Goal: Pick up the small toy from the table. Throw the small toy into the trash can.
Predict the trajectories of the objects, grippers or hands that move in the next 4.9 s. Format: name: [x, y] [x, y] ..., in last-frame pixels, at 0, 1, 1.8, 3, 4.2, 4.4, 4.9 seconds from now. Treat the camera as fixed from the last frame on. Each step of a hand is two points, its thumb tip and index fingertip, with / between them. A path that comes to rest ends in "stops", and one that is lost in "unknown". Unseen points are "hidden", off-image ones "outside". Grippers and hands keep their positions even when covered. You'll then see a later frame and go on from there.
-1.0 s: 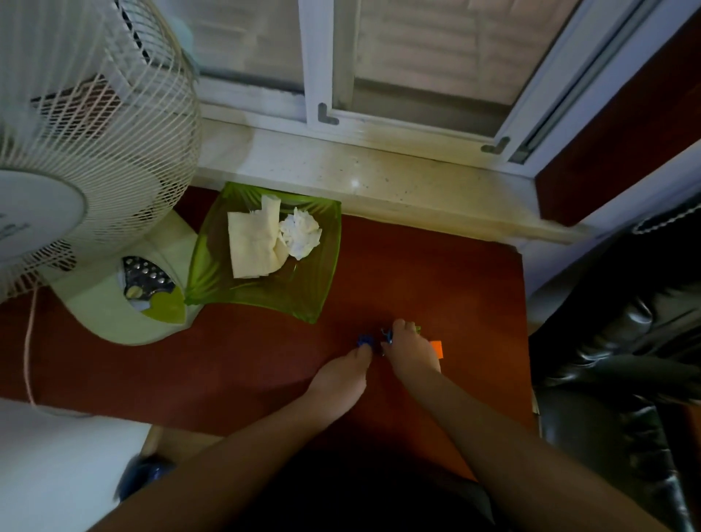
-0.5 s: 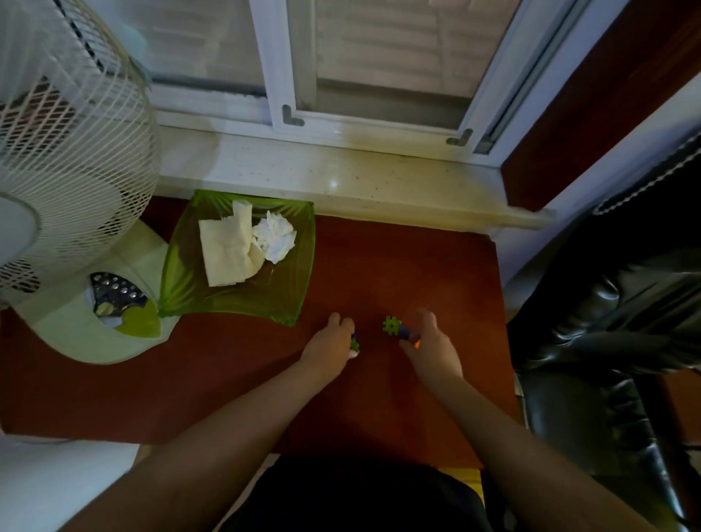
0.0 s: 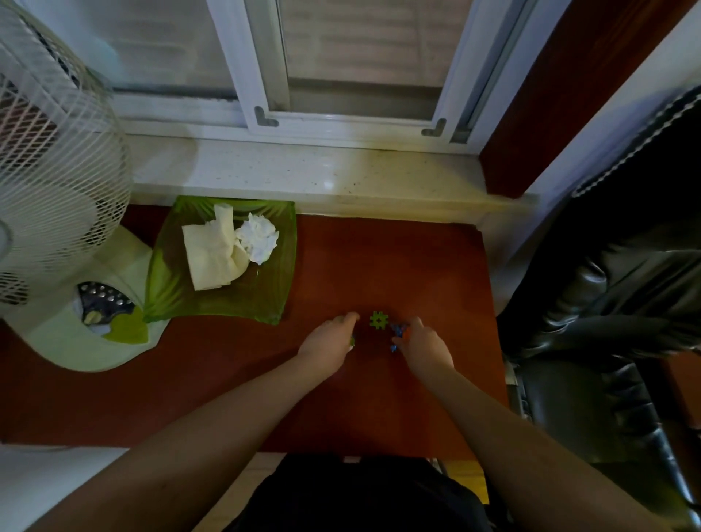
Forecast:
blue and green toy gears: [352, 342] [383, 329] [411, 358] outside hidden hidden hidden
orange and blue toy pieces: [399, 336] [462, 344] [496, 372] outside hidden hidden hidden
left hand: [346, 341]/[355, 311] [389, 338]/[391, 328] [424, 330]/[419, 344] outside unknown
right hand: [396, 338]/[409, 326] [464, 337]/[447, 336] [489, 342]/[492, 353] outside unknown

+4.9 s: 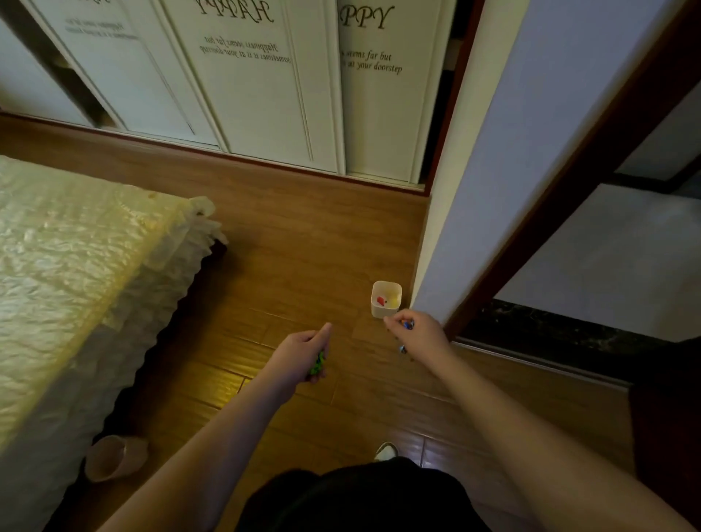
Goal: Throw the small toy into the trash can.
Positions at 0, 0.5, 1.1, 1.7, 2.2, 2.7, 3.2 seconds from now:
blue and green toy gears: [317, 363] [329, 250] [349, 200] [352, 246] [345, 272] [358, 278] [385, 278]
orange and blue toy pieces: [406, 328] [397, 252] [392, 225] [386, 271] [384, 285] [381, 279] [381, 279]
left hand: [332, 325]/[326, 355] [338, 231]/[338, 244] [346, 200]/[355, 194] [355, 245]/[359, 241] [348, 274]/[352, 267] [362, 277]/[363, 274] [380, 279]/[377, 277]
right hand: [386, 317]/[387, 321] [382, 247]/[384, 253] [395, 223]/[393, 232] [384, 275]/[387, 275] [385, 290]/[390, 294] [391, 301]/[390, 300] [389, 317]/[387, 318]

